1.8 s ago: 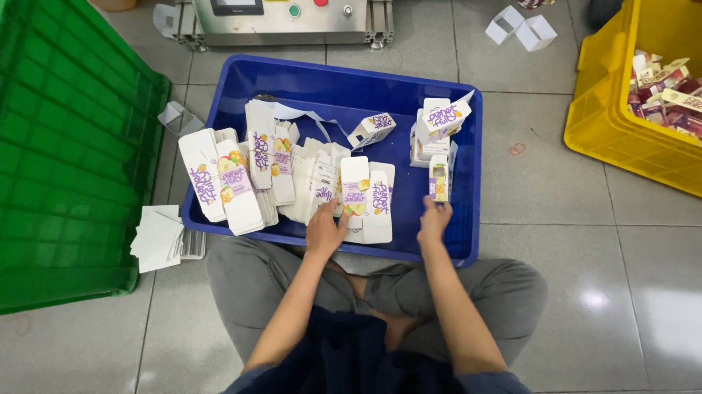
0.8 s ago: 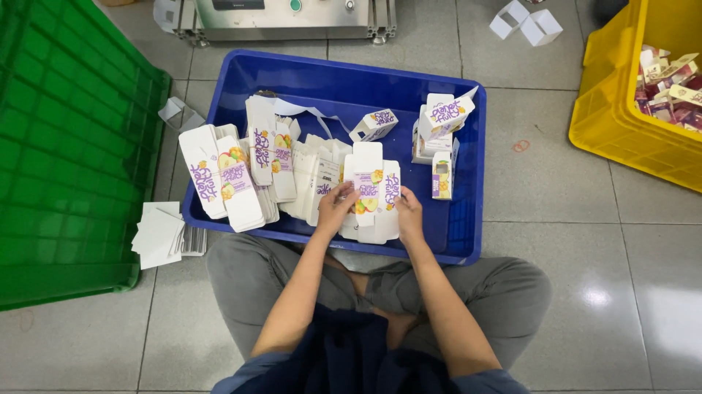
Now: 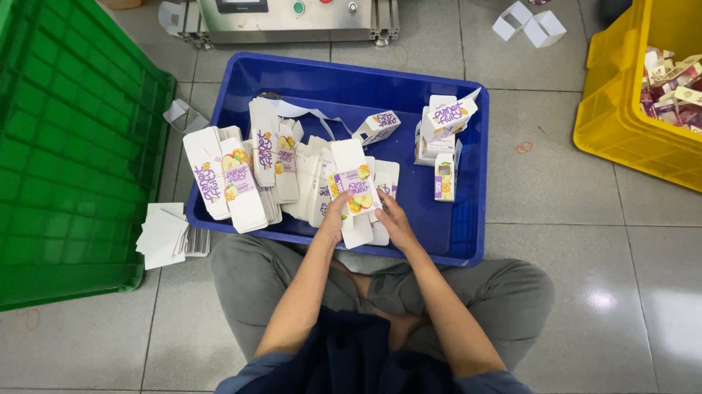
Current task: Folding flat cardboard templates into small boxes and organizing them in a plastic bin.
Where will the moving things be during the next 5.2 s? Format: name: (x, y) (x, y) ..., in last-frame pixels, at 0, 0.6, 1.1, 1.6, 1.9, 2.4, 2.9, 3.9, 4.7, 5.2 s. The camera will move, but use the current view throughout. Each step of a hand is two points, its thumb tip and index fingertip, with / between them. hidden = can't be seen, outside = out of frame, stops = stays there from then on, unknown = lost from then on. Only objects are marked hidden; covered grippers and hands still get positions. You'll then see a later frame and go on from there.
white and purple cardboard carton: (353, 190) (362, 196) (364, 189) (376, 198) (383, 209) (390, 225) (387, 234) (384, 218) (376, 223) (377, 223)
left hand: (349, 191)/(356, 193) (365, 191)/(360, 195) (369, 185)/(341, 179) (358, 190)/(354, 176) (370, 199)/(362, 172) (380, 211)/(380, 191) (383, 212)/(381, 205) (398, 236)/(374, 182) (385, 238)/(362, 173) (384, 241)/(359, 175)
right hand: (374, 209)/(374, 191) (369, 208)/(378, 187) (359, 230)/(374, 195) (387, 201)/(396, 182) (393, 208)/(404, 170) (401, 197)/(395, 199) (394, 204)/(397, 213) (395, 197)/(408, 203) (389, 214)/(411, 205) (399, 206)/(395, 190)

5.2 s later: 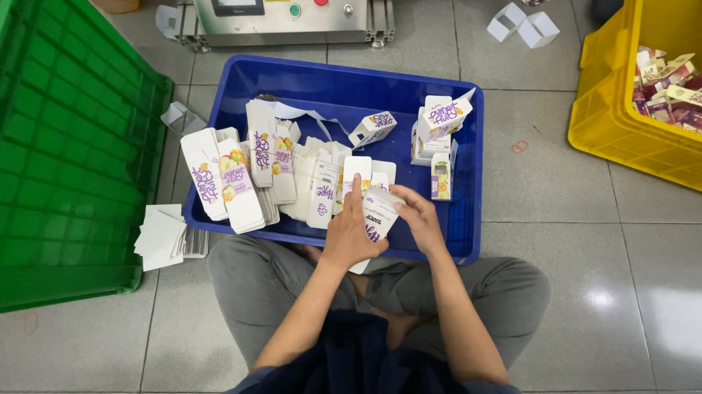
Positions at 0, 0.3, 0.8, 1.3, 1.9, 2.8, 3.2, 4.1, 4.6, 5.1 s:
white and purple cardboard carton: (374, 223) (374, 223) (376, 223) (372, 225) (371, 223) (375, 225) (426, 201) (422, 211) stops
left hand: (381, 241)/(356, 176) (382, 241)/(357, 177) (382, 242)/(362, 178) (378, 244)/(361, 177) (376, 241)/(363, 174) (387, 240)/(372, 182) (332, 149)/(322, 145) (269, 109)/(281, 111) (288, 100)/(296, 105) (318, 160)/(314, 152)
right hand: (396, 206)/(392, 190) (395, 203)/(391, 188) (395, 200)/(392, 186) (391, 204)/(387, 189) (387, 208)/(382, 189) (386, 205)/(389, 195) (439, 180)/(451, 167) (311, 314)/(303, 313) (351, 347)/(348, 345) (287, 336)/(282, 319)

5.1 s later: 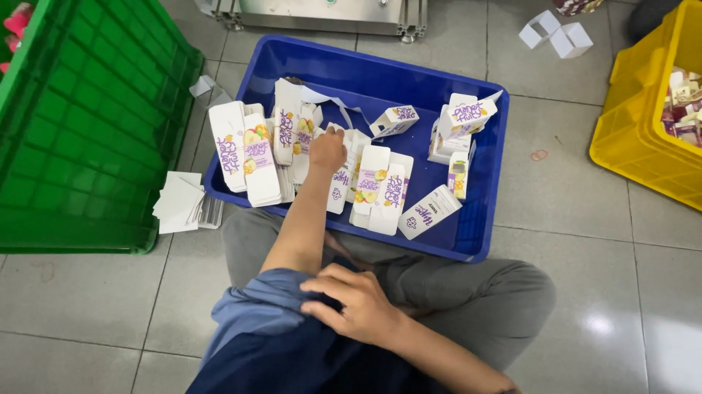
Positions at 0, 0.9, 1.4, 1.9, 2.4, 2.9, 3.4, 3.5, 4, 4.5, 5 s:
white and purple cardboard carton: (371, 181) (371, 181) (387, 178) (401, 195) (425, 234) (421, 228) (434, 245) (440, 250) (438, 258) stops
left hand: (340, 147)/(337, 138) (386, 191)/(365, 174) (379, 193)/(364, 183) (404, 215)/(380, 168) (407, 232)/(396, 218) (402, 224)/(375, 176) (412, 242)/(402, 212) (413, 248)/(402, 219) (411, 242)/(405, 224) (409, 240)/(389, 204) (410, 247)/(394, 191)
right hand: (303, 305)/(300, 289) (409, 205)/(415, 198) (395, 205)/(415, 188) (380, 235)/(386, 212) (404, 230)/(431, 186) (414, 214)/(421, 184) (417, 221)/(413, 222) (422, 220)/(416, 230) (414, 227)/(428, 224) (421, 217)/(422, 220) (414, 219)/(408, 204)

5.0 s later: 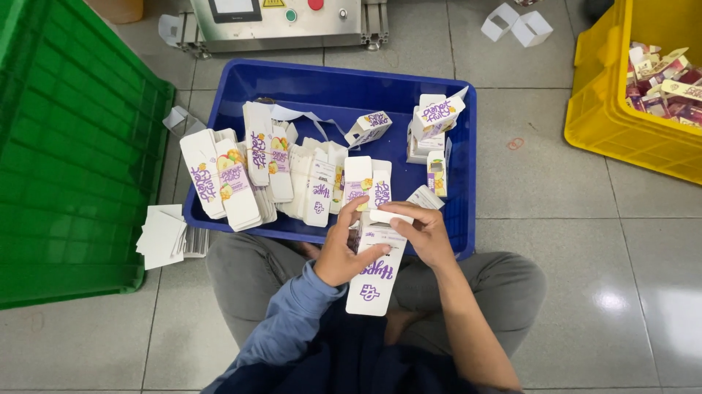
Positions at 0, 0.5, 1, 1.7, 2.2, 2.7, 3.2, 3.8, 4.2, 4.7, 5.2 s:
white and purple cardboard carton: (376, 264) (374, 264) (374, 264) (395, 196) (455, 153) (454, 149) (386, 257) (382, 254) stops
left hand: (387, 250)/(366, 198) (384, 241)/(372, 203) (381, 237)/(374, 208) (491, 381)/(496, 370) (509, 367)/(519, 358) (513, 270)/(510, 258) (378, 242)/(367, 208) (401, 258)/(371, 206) (401, 258)/(367, 198) (398, 259)/(377, 198) (398, 261)/(380, 202)
right hand: (390, 222)/(383, 209) (395, 221)/(381, 212) (387, 231)/(378, 210) (413, 179)/(413, 164) (489, 138)/(493, 123) (490, 135)/(496, 126) (396, 229)/(397, 211) (396, 225)/(391, 214) (396, 226)/(391, 215) (399, 228)/(392, 218) (401, 231)/(393, 221)

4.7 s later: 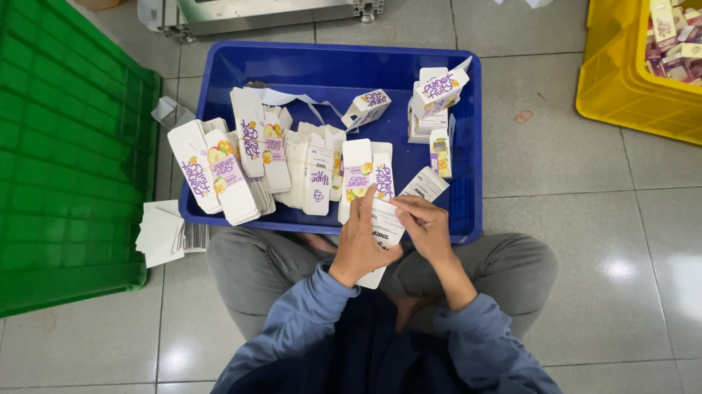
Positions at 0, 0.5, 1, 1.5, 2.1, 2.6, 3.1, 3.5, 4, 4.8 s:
white and purple cardboard carton: (423, 188) (423, 188) (423, 188) (423, 188) (423, 188) (414, 195) (410, 194) (421, 210) (414, 222) (389, 154)
white and purple cardboard carton: (380, 239) (380, 241) (377, 235) (347, 217) (402, 143) (392, 104) stops
left hand: (399, 244)/(373, 181) (400, 246)/(378, 186) (396, 233)/(373, 190) (348, 193)/(328, 183) (380, 137)/(347, 130) (388, 193)/(381, 173) (399, 205)/(394, 182) (422, 217)/(414, 181) (416, 218)/(404, 187) (360, 190)/(342, 179)
right hand: (398, 212)/(391, 202) (401, 214)/(392, 205) (389, 219)/(387, 202) (583, 335)/(568, 363) (476, 250)/(474, 225) (423, 193)/(437, 178) (415, 194)/(429, 177) (431, 195)/(431, 166) (420, 205)/(414, 179) (383, 192)/(397, 170)

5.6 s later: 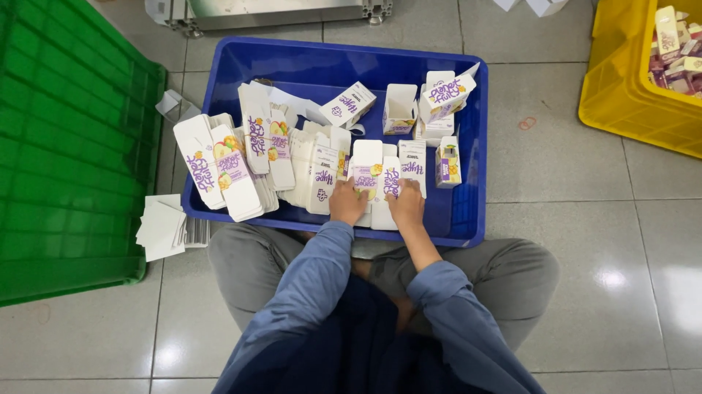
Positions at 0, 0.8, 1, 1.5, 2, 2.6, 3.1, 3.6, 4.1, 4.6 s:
white and purple cardboard carton: (367, 178) (356, 177) (362, 186) (370, 188) (384, 197) (393, 224) (390, 225) (388, 229) (386, 230) (380, 233)
left hand: (365, 192)/(351, 178) (383, 190)/(347, 163) (380, 193)/(349, 164) (375, 188)/(363, 185) (388, 200)/(358, 161) (394, 213)/(385, 187) (392, 204)/(383, 197) (395, 209)/(369, 173) (396, 215)/(379, 175) (388, 204)/(373, 167)
right hand: (388, 196)/(401, 181) (378, 200)/(377, 181) (376, 208)/(369, 184) (394, 182)/(395, 162) (394, 195)/(409, 161) (406, 210)/(405, 186) (406, 198)/(410, 187) (414, 192)/(406, 192) (408, 187)/(401, 173) (408, 192)/(398, 181)

